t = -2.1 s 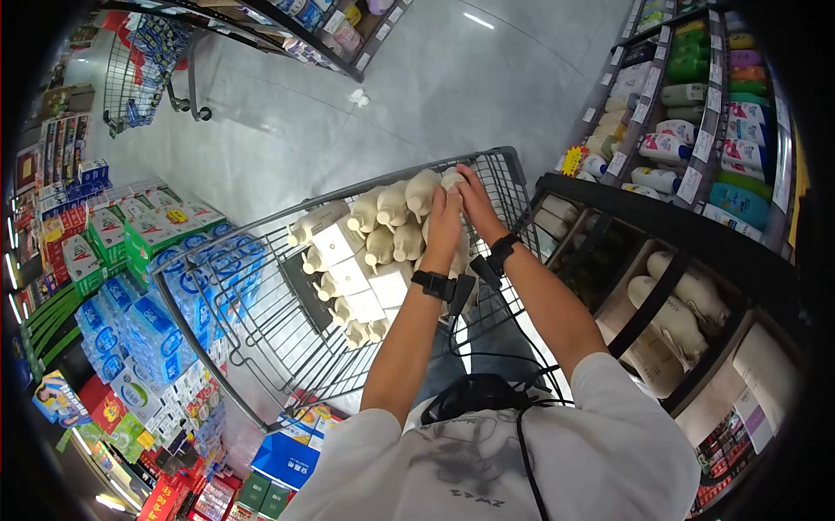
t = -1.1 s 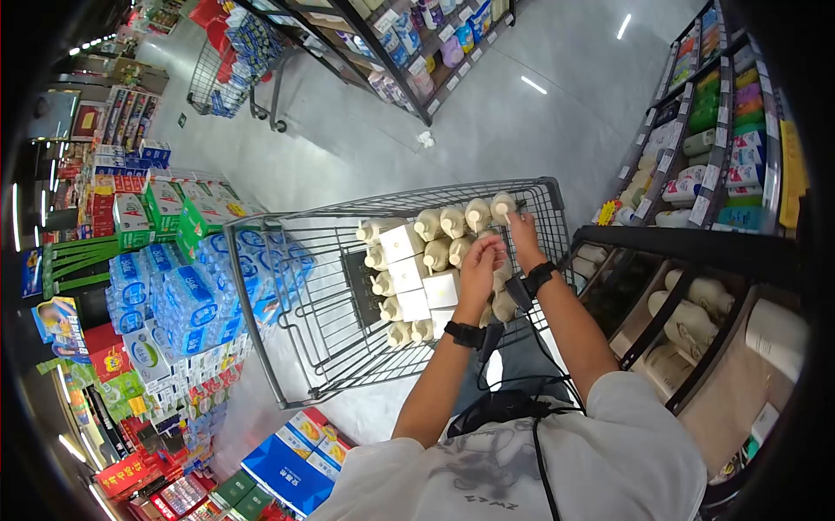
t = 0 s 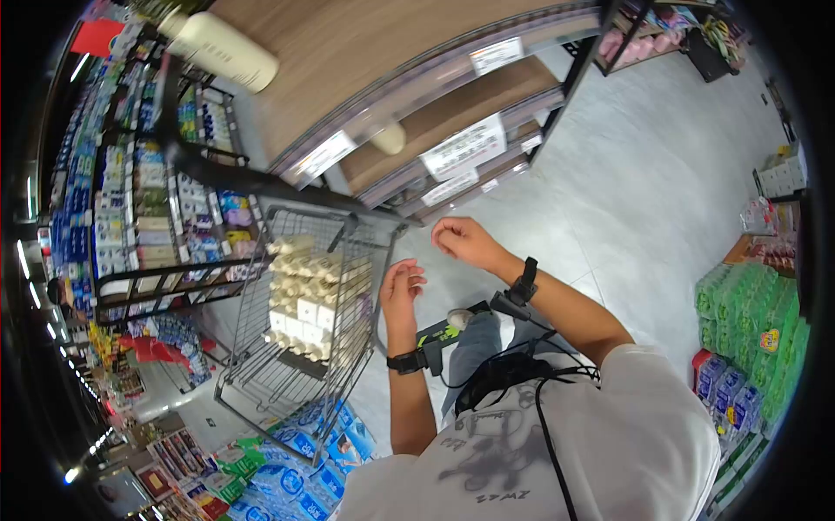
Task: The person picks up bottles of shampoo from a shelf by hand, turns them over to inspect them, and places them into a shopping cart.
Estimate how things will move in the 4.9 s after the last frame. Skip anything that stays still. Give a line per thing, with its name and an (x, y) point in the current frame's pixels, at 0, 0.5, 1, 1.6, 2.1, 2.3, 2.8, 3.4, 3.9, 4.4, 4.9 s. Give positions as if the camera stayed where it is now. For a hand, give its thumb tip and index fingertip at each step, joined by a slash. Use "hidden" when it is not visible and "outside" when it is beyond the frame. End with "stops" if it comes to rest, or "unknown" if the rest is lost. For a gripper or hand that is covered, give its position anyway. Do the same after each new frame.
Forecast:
cream pump shampoo bottle: (388, 137) (388, 137) (369, 120) (373, 120) (436, 153) (437, 169) (343, 328) (281, 410) (236, 399) (237, 305) (279, 256)
left hand: (403, 268)/(413, 264) (426, 183)/(423, 176) (410, 138)/(363, 136) (403, 147)/(376, 133) (404, 164)/(401, 143) (406, 183)/(406, 157) (400, 359)/(356, 333) (321, 435)/(288, 412) (248, 421)/(220, 390) (238, 318)/(246, 306) (290, 266)/(298, 268)
right hand: (440, 238)/(433, 246) (462, 160)/(456, 159) (434, 134)/(435, 132) (423, 145)/(427, 116) (430, 155)/(422, 133) (435, 164)/(423, 141) (398, 353)/(354, 311) (332, 424)/(304, 390) (290, 389)/(264, 356) (282, 290)/(263, 288) (307, 251)/(310, 240)

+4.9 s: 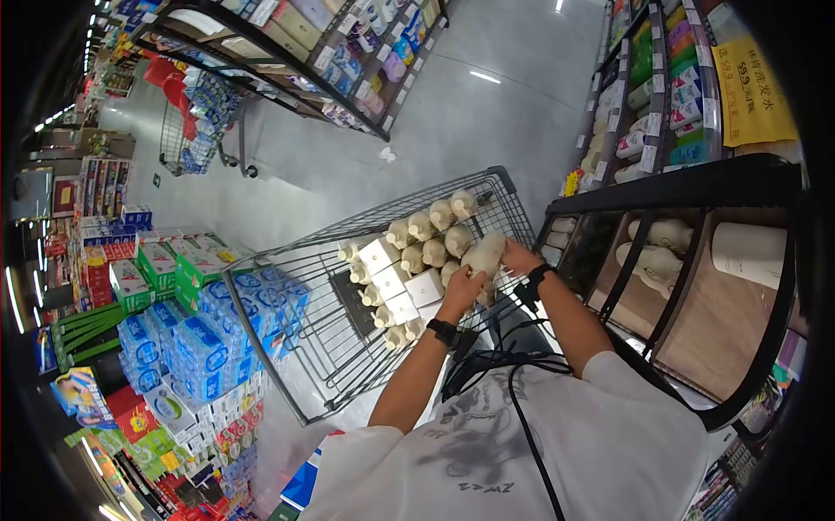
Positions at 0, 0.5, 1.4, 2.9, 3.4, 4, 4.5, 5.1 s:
cream pump shampoo bottle: (485, 257) (479, 238) (478, 232) stops
cream pump shampoo bottle: (689, 353) (689, 353) (689, 353) (689, 353) (689, 353) (689, 353) (689, 353) (700, 340)
left hand: (482, 274)/(478, 274) (487, 246)/(480, 252) (475, 246)/(476, 245) (503, 416)/(513, 413) (551, 443)/(557, 437) (618, 418)/(625, 414) (667, 355)/(676, 339) (677, 338)/(688, 314)
right hand: (493, 259)/(496, 241) (480, 229)/(477, 240) (484, 218)/(477, 229) (559, 428)/(557, 416) (604, 463)/(601, 454) (636, 442)/(635, 439) (665, 387)/(669, 383) (688, 340)/(707, 314)

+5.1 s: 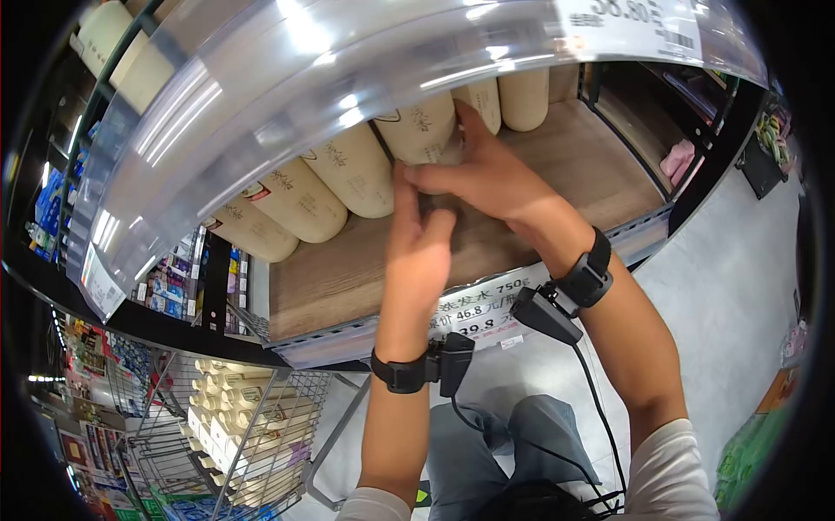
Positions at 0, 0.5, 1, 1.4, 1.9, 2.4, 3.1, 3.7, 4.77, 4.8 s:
cream pump shampoo bottle: (417, 128) (444, 230) hidden hidden hidden hidden (180, 376) (229, 369) (241, 372) (241, 372)
left hand: (450, 210)/(417, 164) (460, 246)/(426, 185) unknown
right hand: (408, 170)/(437, 109) (481, 241)/(480, 162) unknown

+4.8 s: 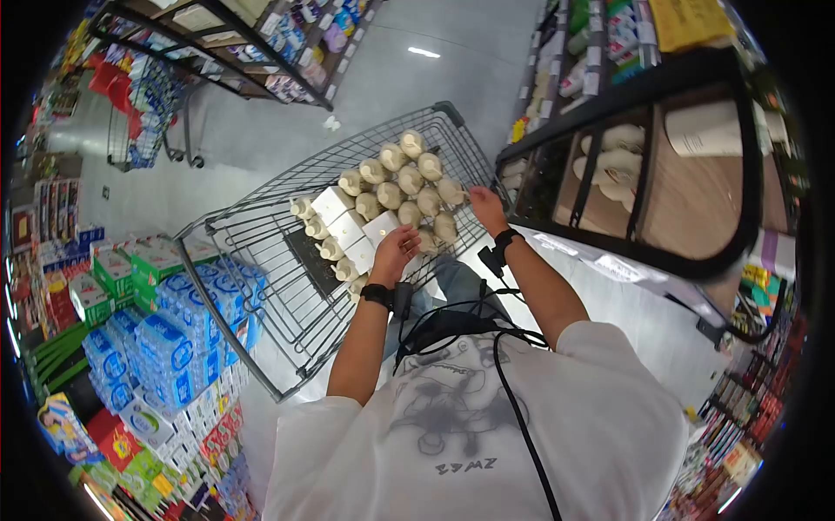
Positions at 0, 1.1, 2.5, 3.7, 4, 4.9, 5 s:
cream pump shampoo bottle: hidden hidden (695, 263) (687, 306) (676, 348) (518, 355) (501, 308)
left hand: (401, 231)/(411, 226) (590, 307)/(591, 304) (694, 267)/(704, 249) (678, 309)/(695, 307) (652, 359)/(675, 357) (510, 383)/(517, 321) (504, 341)/(488, 270)
right hand: (469, 193)/(468, 192) (600, 315)/(596, 306) (689, 269)/(690, 255) (681, 294)/(694, 294) (660, 342)/(681, 342) (500, 360)/(535, 302) (490, 324)/(511, 254)

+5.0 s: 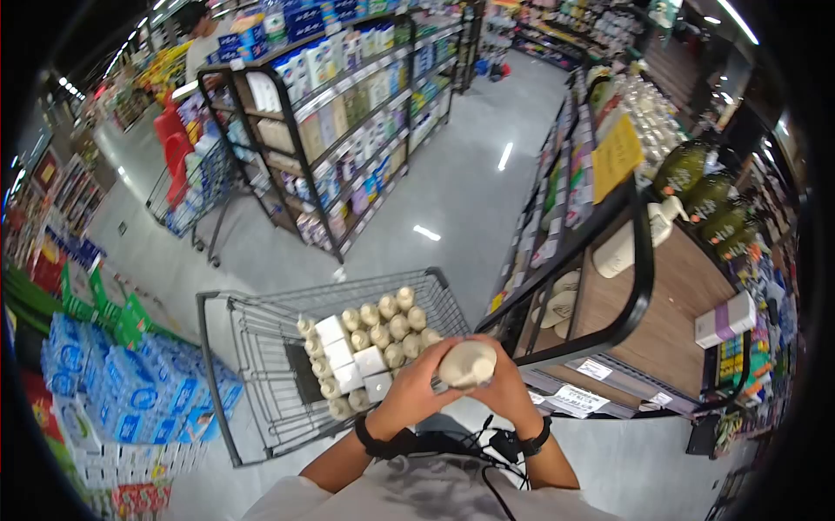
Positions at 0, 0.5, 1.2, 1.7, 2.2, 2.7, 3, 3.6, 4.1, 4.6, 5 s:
cream pump shampoo bottle: (466, 365) (408, 357) (444, 287) (435, 295) (429, 295) (390, 231) stops
gray wire shopping cart: (329, 362) (329, 362) (329, 362) (329, 362) (329, 362) (323, 349) (333, 346) (350, 324) (337, 299) (355, 292) (363, 280)
left hand: (469, 390)/(457, 340) (427, 356)/(401, 327) (445, 288)/(421, 264) (427, 284)/(416, 290) (422, 277)/(419, 285) (393, 265)/(389, 264) (397, 269)/(392, 275) (384, 256)/(380, 267) (380, 245)/(378, 254) (365, 235)/(364, 244) (365, 229)/(360, 232)
right hand: (459, 390)/(473, 337) (428, 353)/(422, 333) (439, 264)/(433, 270) (424, 277)/(426, 277) (424, 279)/(424, 278) (443, 274)/(446, 269) (455, 300)/(459, 302) (445, 284)/(447, 282) (439, 269)/(442, 268) (428, 258)/(430, 256) (434, 257)/(438, 252)

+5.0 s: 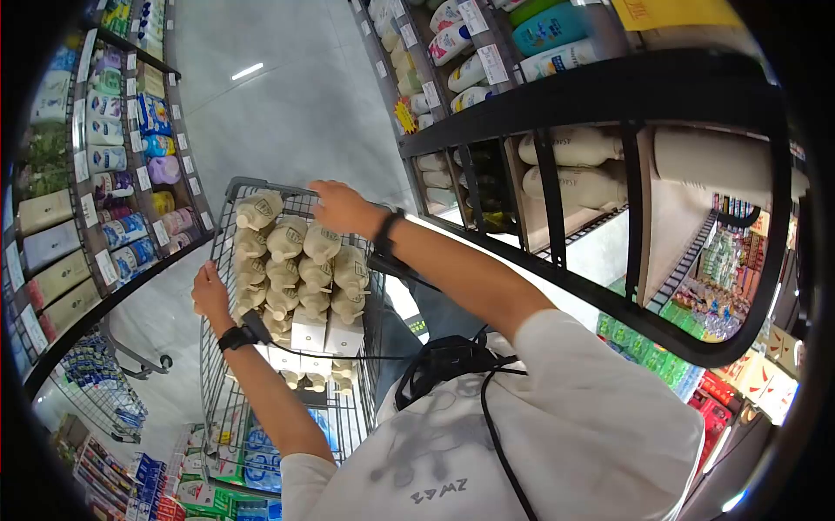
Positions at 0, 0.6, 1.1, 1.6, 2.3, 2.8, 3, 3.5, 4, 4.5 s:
cream pump shampoo bottle: (574, 186) (574, 186) (578, 185) (581, 210) (571, 231) (576, 223) (546, 235) (292, 357) (214, 284) (202, 249)
gray wire shopping cart: (287, 332) (281, 393) stops
left hand: (209, 262)/(207, 262) (574, 217)/(574, 193) (586, 207)/(596, 178) (588, 224)/(611, 208) (587, 242)/(622, 222) (591, 255)/(638, 225) (566, 313)/(612, 260) (334, 446)/(240, 416) (228, 313)/(163, 315) (212, 283)/(153, 276)
right hand: (316, 207)/(312, 188) (564, 238)/(599, 208) (598, 202)/(606, 190) (593, 219)/(603, 214) (592, 260)/(623, 235) (609, 278)/(639, 245) (584, 325)/(619, 278) (302, 467)/(246, 427) (176, 349)/(191, 302) (149, 260)/(163, 270)

